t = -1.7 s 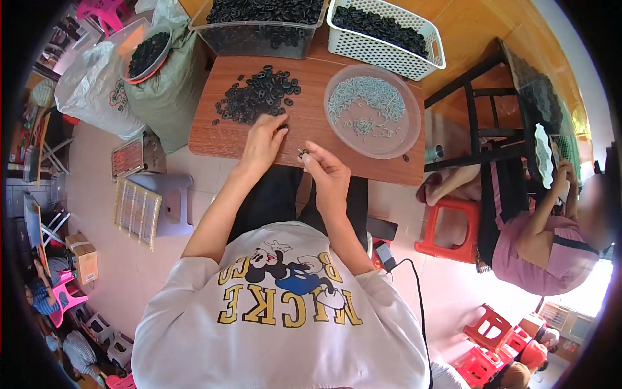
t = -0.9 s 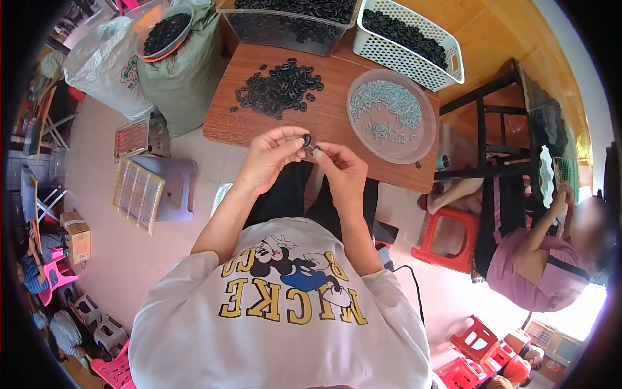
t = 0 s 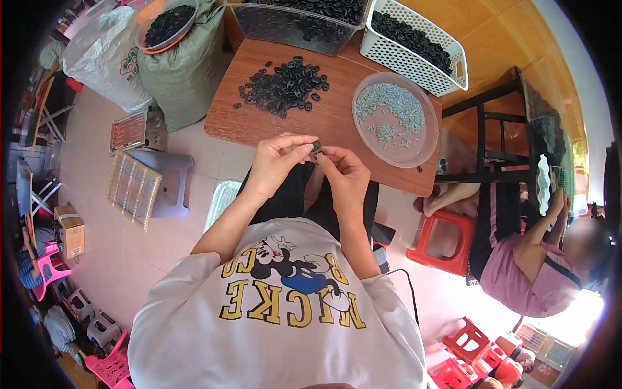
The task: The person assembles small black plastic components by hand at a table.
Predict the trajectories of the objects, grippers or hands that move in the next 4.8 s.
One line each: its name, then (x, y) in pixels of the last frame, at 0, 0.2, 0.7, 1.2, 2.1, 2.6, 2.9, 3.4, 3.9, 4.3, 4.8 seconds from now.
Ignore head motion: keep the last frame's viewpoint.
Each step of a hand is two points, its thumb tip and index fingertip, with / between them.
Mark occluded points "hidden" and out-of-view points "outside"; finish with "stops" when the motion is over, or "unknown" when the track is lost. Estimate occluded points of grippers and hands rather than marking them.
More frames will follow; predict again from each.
black oval plastic piece: (316, 154) (316, 154) (314, 154) (314, 156) (308, 162) (333, 128) (448, 26) hidden hidden hidden hidden
black oval plastic piece: (316, 146) (315, 146) (314, 150) (312, 153) (307, 159) (332, 127) (448, 25) hidden hidden hidden hidden
black oval plastic piece: hidden hidden hidden hidden hidden hidden hidden (309, 109) (316, 119) (318, 118) (320, 116)
left hand: (310, 149)/(315, 138) (310, 152)/(317, 139) (308, 158)/(314, 144) (307, 166)/(312, 148) (299, 169)/(304, 154) (296, 169)/(286, 131) (286, 175)/(280, 144) (281, 177)/(285, 162) (292, 147)/(296, 137) (271, 152)/(276, 143) (258, 158)/(263, 150)
right hand: (321, 157)/(322, 148) (321, 158)/(324, 145) (316, 160)/(319, 142) (316, 161)/(318, 144) (311, 167)/(313, 152) (338, 137)/(340, 123) (444, 41)/(463, 34) (306, 114)/(312, 104) (323, 128)/(324, 119) (300, 123)/(304, 115) (287, 118)/(292, 113)

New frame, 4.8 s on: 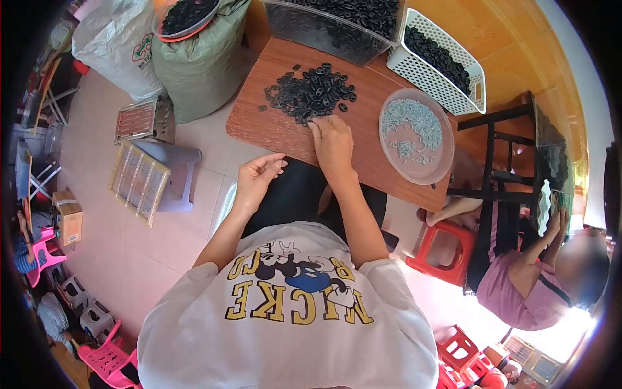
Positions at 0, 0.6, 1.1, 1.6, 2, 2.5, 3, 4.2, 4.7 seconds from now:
black oval plastic piece: (310, 121) (337, 161) (358, 176) (354, 193) (355, 193) (367, 199) (362, 164) (345, 169) (342, 171)
small metal spring: hidden hidden hidden hidden hidden (409, 117) (356, 158) (342, 167) (340, 170)
left hand: (279, 164)/(283, 155) (330, 169)/(332, 160) (354, 176)/(353, 173) (400, 119)/(401, 117) (399, 120)/(397, 120) (406, 122)/(407, 120) (349, 152)/(353, 152) (339, 167)/(339, 158) (334, 165)/(334, 155)
right hand: (311, 126)/(316, 121) (343, 165)/(341, 159) (360, 183)/(359, 177) (356, 196)/(356, 194) (356, 197)/(355, 194) (369, 200)/(368, 191) (367, 168)/(364, 157) (347, 172)/(347, 168) (344, 174)/(343, 169)

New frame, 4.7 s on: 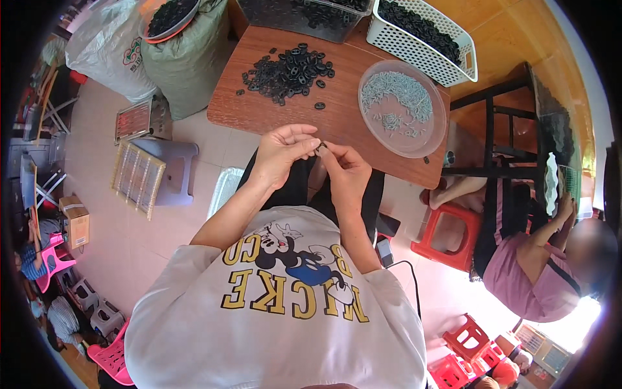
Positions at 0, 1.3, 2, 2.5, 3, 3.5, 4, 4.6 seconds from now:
black oval plastic piece: (322, 147) (319, 137) (321, 134) (321, 135) (320, 136) stops
black oval plastic piece: (320, 106) (325, 119) (313, 121) (316, 126) (318, 131) stops
small metal spring: (320, 146) hidden (319, 131) (319, 133) hidden hidden hidden hidden
left hand: (313, 141)/(314, 130) (314, 119)/(323, 113) (305, 126)/(311, 114) (310, 132)/(315, 119) (310, 138)/(316, 125) (311, 140)/(318, 127) (309, 144)/(318, 127) (308, 150)/(314, 130)
right hand: (324, 149)/(324, 145) (324, 143)/(323, 135) (326, 135)/(325, 132) (325, 137)/(325, 134) (325, 139)/(325, 131) (323, 142)/(332, 122) (322, 143)/(325, 126) (321, 145)/(322, 129)

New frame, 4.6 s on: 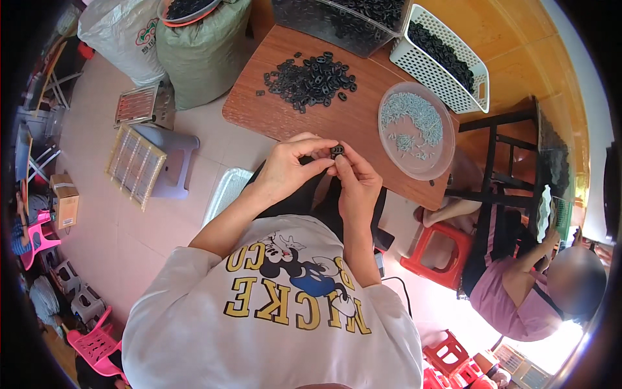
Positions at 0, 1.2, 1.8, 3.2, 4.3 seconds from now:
black oval plastic piece: (336, 153) (338, 161) (411, 127) hidden hidden
black oval plastic piece: (337, 149) (339, 159) (411, 125) hidden hidden
left hand: (327, 163)/(335, 143) (327, 166)/(336, 152) (308, 186)/(313, 155) (296, 190)/(303, 182) (402, 116)/(406, 115)
right hand: (339, 159)/(341, 143) (340, 168)/(343, 154) (411, 138)/(421, 124) (264, 95)/(262, 89) (327, 187)/(323, 186)

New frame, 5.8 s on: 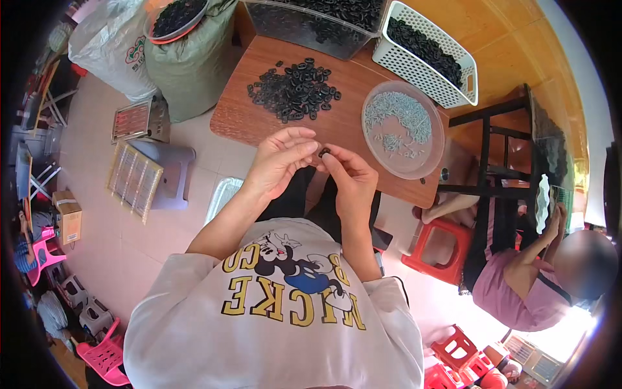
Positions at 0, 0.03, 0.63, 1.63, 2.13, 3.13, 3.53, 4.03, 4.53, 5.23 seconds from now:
black oval plastic piece: (325, 153) (324, 152) (323, 154) (321, 159) (314, 163) (334, 165) (339, 163) (338, 163) (339, 164) (343, 152)
black oval plastic piece: hidden hidden hidden hidden hidden (317, 111) (317, 126) (314, 124) (321, 126) (326, 138)
small metal spring: (319, 148) (319, 148) (320, 152) (319, 158) (313, 162) (330, 162) (335, 161) (334, 161) (336, 161) (341, 148)
left hand: (309, 144)/(311, 135) (310, 144)/(312, 135) (310, 148)/(312, 140) (311, 154)/(312, 139) (306, 158)/(309, 140) (314, 117)/(313, 110) (314, 132)/(319, 125) (312, 130)/(313, 119) (319, 131)/(323, 120) (316, 141)/(320, 132)
right hand: (329, 157)/(328, 147) (327, 157)/(327, 146) (326, 160)/(326, 152) (323, 164)/(324, 157) (319, 166)/(319, 160) (337, 169)/(337, 163) (340, 169)/(341, 161) (340, 168)/(341, 160) (341, 169)/(341, 161) (346, 155)/(347, 149)

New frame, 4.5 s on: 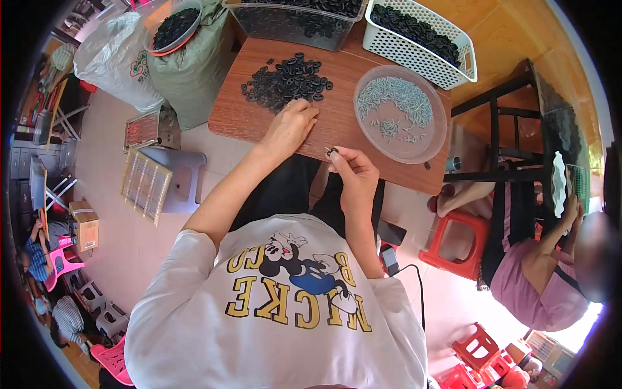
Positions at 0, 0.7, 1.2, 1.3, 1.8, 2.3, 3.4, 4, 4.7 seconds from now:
black oval plastic piece: (332, 152) (334, 138) (323, 143) (323, 143) (318, 146) (314, 151) stops
black oval plastic piece: (314, 117) (316, 126) (312, 132) (311, 132) (311, 138) (310, 142) (314, 147) stops
small metal spring: (328, 149) (331, 134) (320, 140) (320, 141) (316, 145) hidden hidden hidden hidden
left hand: (312, 121)/(315, 111) (305, 129)/(310, 121) (302, 136)/(308, 126) (302, 139)/(307, 127) (303, 143)/(308, 133) (301, 145)/(306, 136) (304, 161)/(309, 142) (298, 161)/(302, 140) (302, 160)/(308, 143)
right hand: (335, 156)/(335, 149) (337, 140)/(338, 135) (325, 146)/(328, 142) (324, 146)/(327, 142) (322, 147)/(323, 144) (319, 152)/(319, 147) (316, 158)/(319, 138) (312, 160)/(316, 140) (312, 157)/(316, 142)

